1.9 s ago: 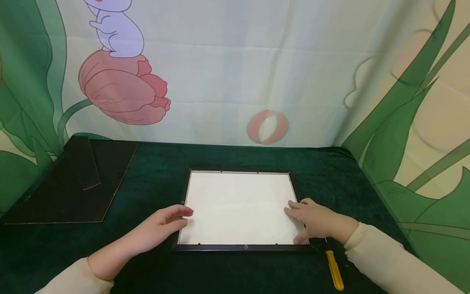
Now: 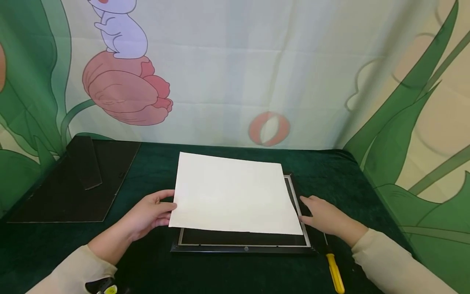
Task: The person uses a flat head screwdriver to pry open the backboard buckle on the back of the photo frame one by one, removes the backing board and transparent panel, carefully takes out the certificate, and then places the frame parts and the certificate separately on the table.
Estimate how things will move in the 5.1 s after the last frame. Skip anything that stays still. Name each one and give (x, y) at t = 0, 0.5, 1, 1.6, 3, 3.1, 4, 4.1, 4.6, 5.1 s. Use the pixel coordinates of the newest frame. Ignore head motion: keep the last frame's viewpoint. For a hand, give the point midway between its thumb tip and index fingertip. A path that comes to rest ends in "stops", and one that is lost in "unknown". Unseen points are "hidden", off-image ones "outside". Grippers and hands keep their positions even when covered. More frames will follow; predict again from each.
white certificate with red border: (233, 194) (219, 188) (227, 192) (247, 193) (311, 183) (314, 183) (341, 187) (342, 187) (345, 185) (362, 172)
left hand: (181, 193) (169, 193) (173, 195) (183, 198) unknown
right hand: (295, 204) (295, 204) (285, 190) (295, 195) (333, 210) (334, 211) (347, 215) (346, 215) (347, 212) (359, 204)

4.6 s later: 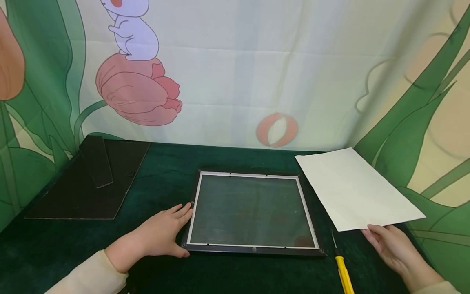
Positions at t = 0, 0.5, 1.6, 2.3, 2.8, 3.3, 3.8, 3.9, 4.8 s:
white certificate with red border: (355, 187) (373, 174) (355, 171) (349, 193) stops
right hand: (356, 214) (369, 206) (372, 204) (352, 222) (349, 219) (310, 217) (306, 218) (306, 216) (303, 205)

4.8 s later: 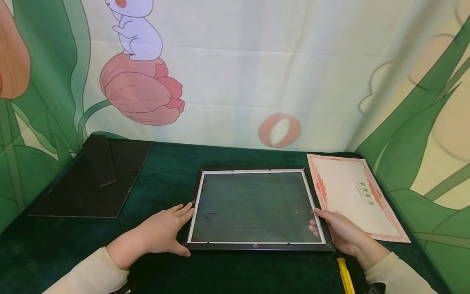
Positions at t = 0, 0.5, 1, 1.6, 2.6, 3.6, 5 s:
left hand: (198, 225) (198, 224) (200, 218) (200, 219) (201, 221) (201, 219) (198, 199)

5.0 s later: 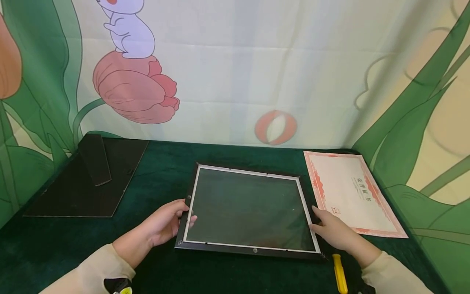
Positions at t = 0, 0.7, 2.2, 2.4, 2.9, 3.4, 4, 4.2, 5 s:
black photo frame: (250, 208) (248, 208) (248, 224) stops
transparent panel: (250, 207) (249, 207) (248, 219) (247, 221) (247, 217) (236, 215) (238, 205) (242, 202) (247, 188)
left hand: (193, 198) (195, 195) (195, 215) (196, 212) (193, 208) (183, 206) (187, 200) (190, 198) (195, 187)
right hand: (304, 210) (303, 212) (304, 220) (304, 221) (303, 219) (296, 215) (294, 215) (297, 211) (300, 206)

